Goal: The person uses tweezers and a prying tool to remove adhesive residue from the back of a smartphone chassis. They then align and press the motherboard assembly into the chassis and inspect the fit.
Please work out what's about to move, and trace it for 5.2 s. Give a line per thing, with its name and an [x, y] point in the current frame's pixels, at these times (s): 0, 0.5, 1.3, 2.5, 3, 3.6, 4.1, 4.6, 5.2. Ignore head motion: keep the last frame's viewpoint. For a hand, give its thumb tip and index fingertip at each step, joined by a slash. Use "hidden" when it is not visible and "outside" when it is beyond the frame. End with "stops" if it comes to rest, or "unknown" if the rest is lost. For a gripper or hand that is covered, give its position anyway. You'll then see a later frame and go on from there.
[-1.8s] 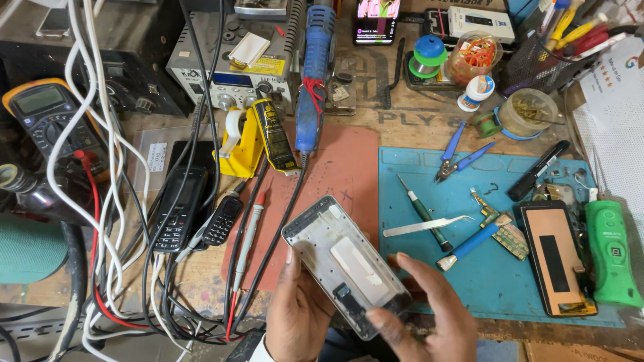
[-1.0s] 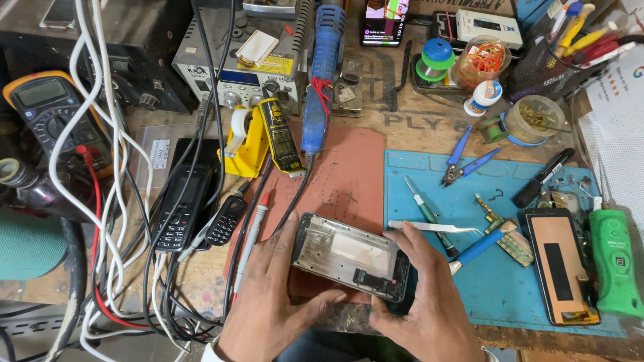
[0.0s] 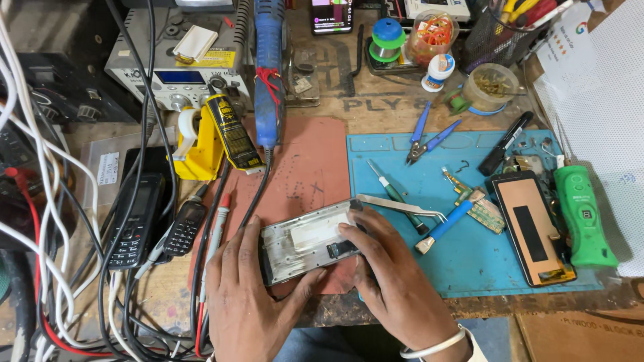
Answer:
black phone display panel with copper backing: [531, 228] [531, 228] [531, 228] [546, 223] [558, 215] [350, 207] [326, 234] [326, 225] [284, 290]
left hand: [317, 276]/[251, 219] [312, 277]/[251, 221] [316, 289]/[258, 240] [315, 273]/[266, 226] [315, 276]/[270, 224] [303, 266]/[254, 208] [303, 253]/[283, 204] [300, 257]/[275, 202] [238, 301]/[269, 233]
right hand: [355, 270]/[345, 223] [351, 278]/[350, 232] [402, 280]/[420, 248] [536, 270]/[576, 255] [529, 264]/[557, 238] [382, 235]/[386, 213] [370, 243]/[370, 213] [375, 284]/[363, 253] [284, 310]/[290, 271]

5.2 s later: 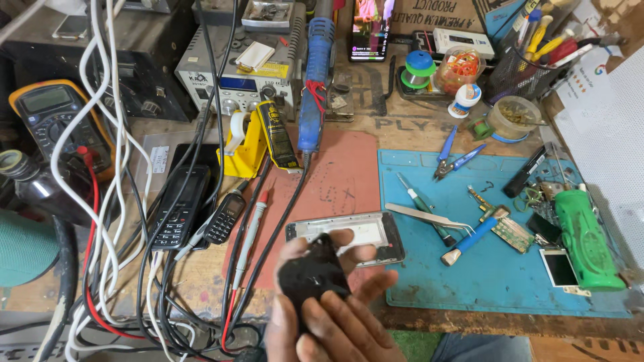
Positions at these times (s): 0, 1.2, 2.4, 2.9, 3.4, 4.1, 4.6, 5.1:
black phone display panel with copper backing: [315, 282] [384, 286] [348, 220] [352, 221] [349, 218] stops
left hand: [265, 293]/[297, 232] [361, 306]/[360, 224] [339, 227]/[311, 187] [346, 232]/[320, 183] [341, 231]/[317, 176] [332, 226]/[306, 166] [343, 231]/[318, 170] [336, 226]/[314, 170]
right hand: [302, 313]/[312, 273] [523, 213]/[523, 183] [398, 284]/[380, 248] [400, 290]/[382, 250] [397, 293]/[378, 252] [394, 298]/[372, 250] [402, 291]/[387, 252] [395, 296]/[379, 255]

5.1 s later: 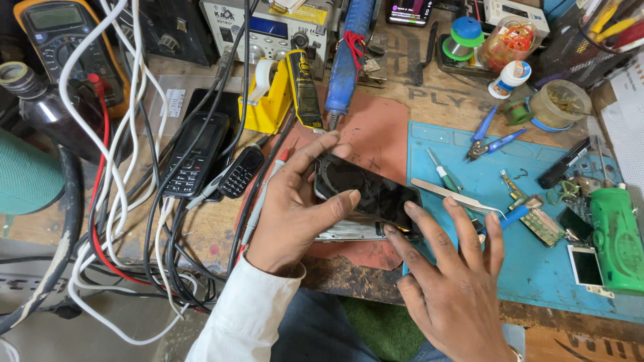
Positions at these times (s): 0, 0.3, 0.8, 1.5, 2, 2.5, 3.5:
left hand: [352, 200]/[335, 138] [344, 192]/[332, 137] [355, 195]/[342, 134] [355, 195]/[343, 136] [357, 194]/[343, 136] [358, 196]/[343, 135] [334, 181]/[322, 132]
right hand: [402, 278]/[392, 234] [402, 275]/[391, 235] [404, 265]/[398, 235] [411, 264]/[398, 236] [418, 266]/[398, 234] [406, 266]/[402, 238] [408, 243]/[403, 148]

